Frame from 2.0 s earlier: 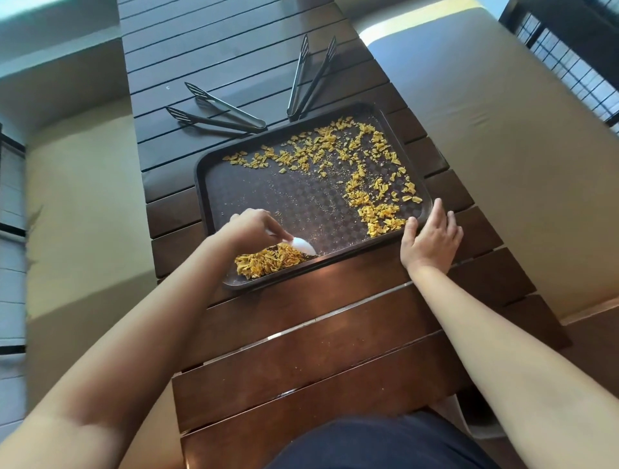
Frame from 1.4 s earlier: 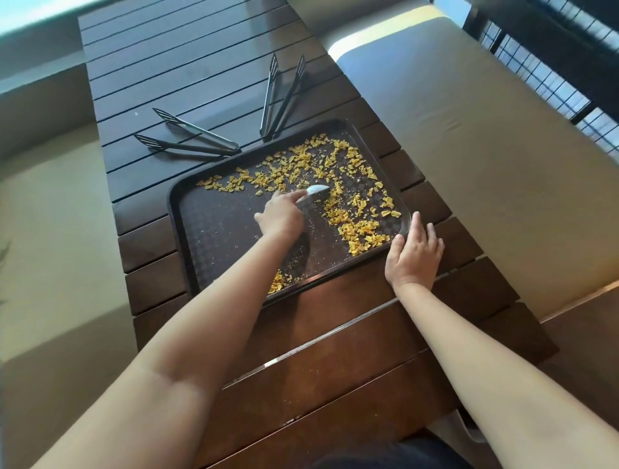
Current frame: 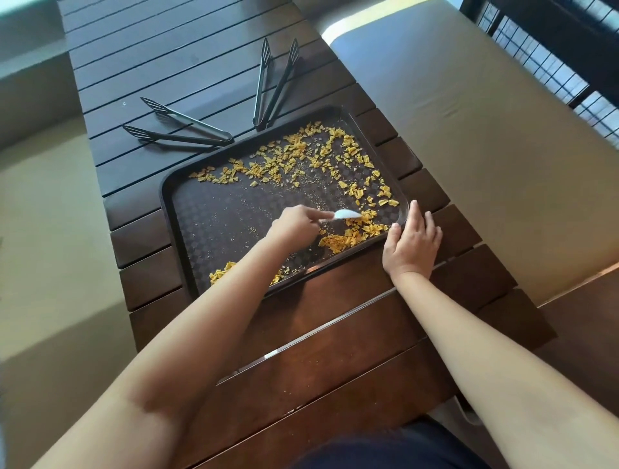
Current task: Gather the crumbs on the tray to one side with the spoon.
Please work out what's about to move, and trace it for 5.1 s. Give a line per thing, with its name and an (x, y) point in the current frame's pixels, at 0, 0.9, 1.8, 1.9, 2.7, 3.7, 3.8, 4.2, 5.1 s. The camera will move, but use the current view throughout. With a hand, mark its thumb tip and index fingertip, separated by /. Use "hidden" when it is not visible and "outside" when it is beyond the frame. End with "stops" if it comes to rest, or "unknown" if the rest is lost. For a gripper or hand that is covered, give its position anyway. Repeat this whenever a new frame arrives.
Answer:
white plastic spoon: (343, 215) (316, 227) (309, 226) (312, 231) (296, 249) (283, 228) (287, 231) (287, 243) (274, 243)
yellow crumbs: (350, 235) (340, 242) (306, 254) (305, 255) (299, 263) (260, 275) (263, 274) (255, 277) (251, 277)
left hand: (312, 222)/(332, 215) (288, 229)/(302, 224) (283, 228)/(298, 224) (283, 235)/(298, 231) (269, 240)/(290, 243) (254, 238)/(271, 232) (258, 240)/(276, 235) (255, 245)/(273, 243) (242, 246)/(262, 245)

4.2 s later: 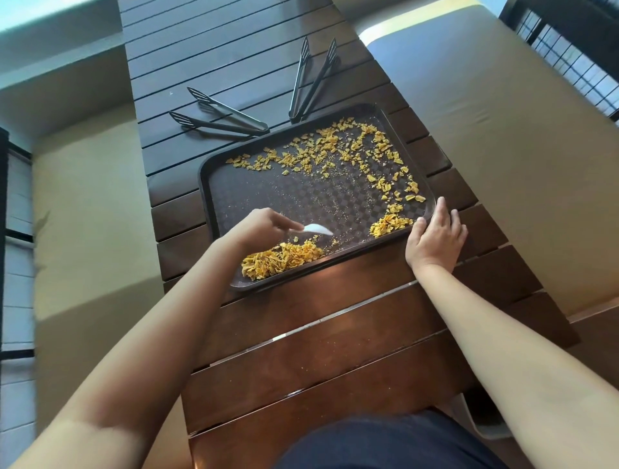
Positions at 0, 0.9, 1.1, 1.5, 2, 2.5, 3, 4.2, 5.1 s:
white plastic spoon: (314, 229) (301, 228) (285, 243) (272, 254) (248, 258) (287, 238) (303, 246) (384, 193) (378, 214)
yellow crumbs: (281, 258) (277, 259) (272, 261) (273, 263) (271, 261) (278, 260) (282, 262) (390, 223) (362, 233)
left hand: (284, 228)/(300, 228) (272, 228)/(290, 230) (254, 237)/(274, 237) (240, 252)/(259, 248) (217, 261)/(235, 255) (257, 247)/(275, 242) (273, 243)/(292, 243) (363, 197)/(373, 192) (348, 215)/(363, 216)
right hand: (423, 218)/(444, 199) (424, 218)/(445, 198) (423, 218)/(444, 198) (424, 218)/(445, 198) (424, 219)/(446, 198) (424, 218)/(446, 199) (429, 216)/(446, 200) (438, 208)/(440, 205) (438, 208)/(440, 205)

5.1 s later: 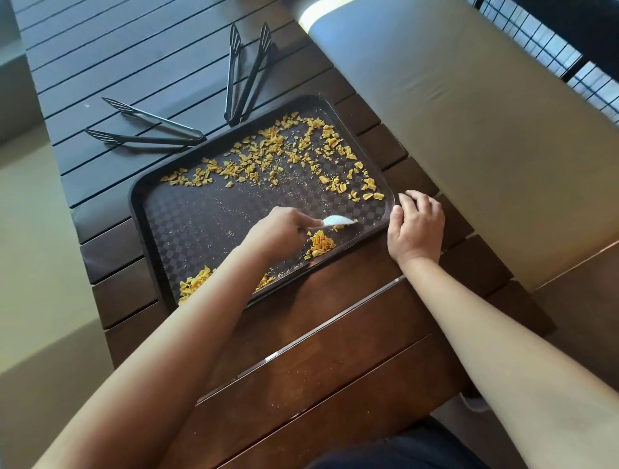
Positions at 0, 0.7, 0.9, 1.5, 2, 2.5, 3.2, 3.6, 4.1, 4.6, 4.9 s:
white plastic spoon: (335, 220) (305, 243) (310, 208) (289, 238) (280, 261) (293, 233) (281, 232) (279, 240) (274, 256) (254, 239) (260, 263)
yellow crumbs: (320, 244) (308, 254) (303, 251) (290, 258) (255, 282) (259, 277) (250, 281) (245, 284) (245, 284) (237, 285) (237, 287)
left hand: (301, 227)/(319, 224) (272, 235)/(295, 236) (277, 217)/(298, 209) (254, 241)/(276, 237) (243, 258)/(268, 255) (266, 238)/(281, 233) (258, 243)/(268, 238) (254, 242)/(267, 238) (239, 256)/(260, 254) (223, 249)/(241, 243) (224, 264)/(245, 262)

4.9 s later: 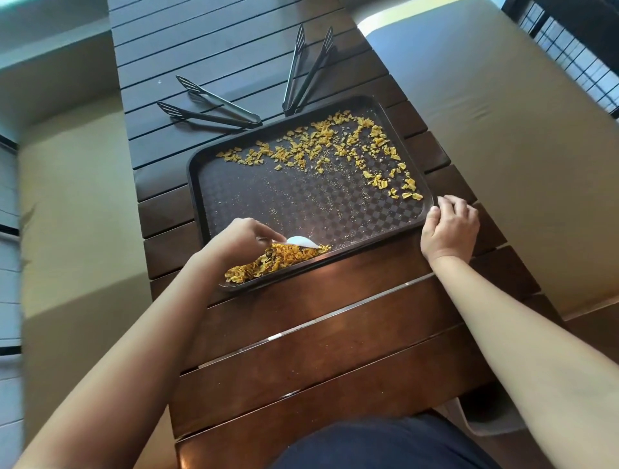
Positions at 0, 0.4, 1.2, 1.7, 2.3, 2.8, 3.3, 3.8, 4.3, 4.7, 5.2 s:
white plastic spoon: (299, 241) (312, 234) (289, 239) (265, 247) (269, 232) (296, 231) (298, 184) (335, 144) (359, 159) (398, 178) (373, 158)
yellow crumbs: (276, 259) (285, 256) (269, 260) (262, 261) (259, 259) (270, 259) (264, 258) (356, 140) (381, 191) (397, 191) (384, 194)
left hand: (267, 236)/(286, 238) (282, 230)/(299, 231) (261, 231)/(278, 230) (235, 239)/(253, 238) (241, 233)/(256, 231) (267, 231)/(283, 229) (272, 198)/(289, 184) (314, 167)/(327, 153) (338, 182)/(349, 165) (367, 191)/(385, 186) (349, 179)/(362, 162)

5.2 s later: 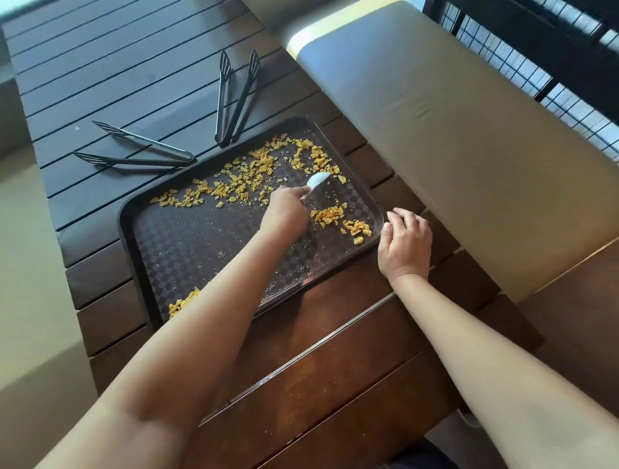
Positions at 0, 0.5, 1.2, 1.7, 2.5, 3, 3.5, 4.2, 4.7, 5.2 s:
white plastic spoon: (316, 181) (317, 206) (309, 191) (328, 199) (337, 223) (354, 233) (332, 208) (309, 205) (321, 226) (306, 259)
yellow crumbs: (334, 217) (343, 222) (347, 230) (348, 230) (347, 235) (348, 241) (330, 245) (326, 249) (326, 253) (311, 262)
left hand: (295, 207)/(306, 186) (288, 230)/(297, 215) (292, 219)/(299, 199) (308, 221)/(320, 206) (311, 241)/(324, 233) (322, 237)/(343, 233) (308, 220)/(322, 214) (286, 218)/(296, 211) (300, 233)/(307, 227) (292, 260)/(292, 256)

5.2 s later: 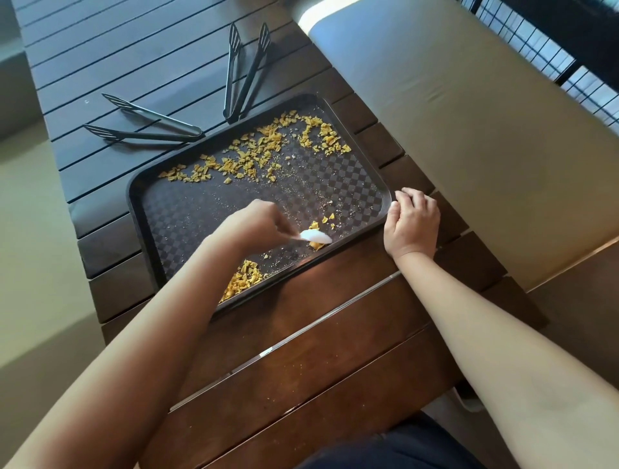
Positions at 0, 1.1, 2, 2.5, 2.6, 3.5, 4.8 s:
white plastic spoon: (312, 236) (330, 209) (284, 246) (280, 253) (275, 259) (242, 266) (246, 259)
yellow crumbs: (317, 239) (302, 246) (279, 260) (255, 275) (250, 278) (216, 289) (216, 288)
left hand: (298, 236)/(298, 232) (303, 215)/(318, 211) (268, 249)/(272, 245) (261, 257)/(266, 253) (256, 261)/(261, 258) (224, 263)/(232, 259) (228, 267)/(232, 262)

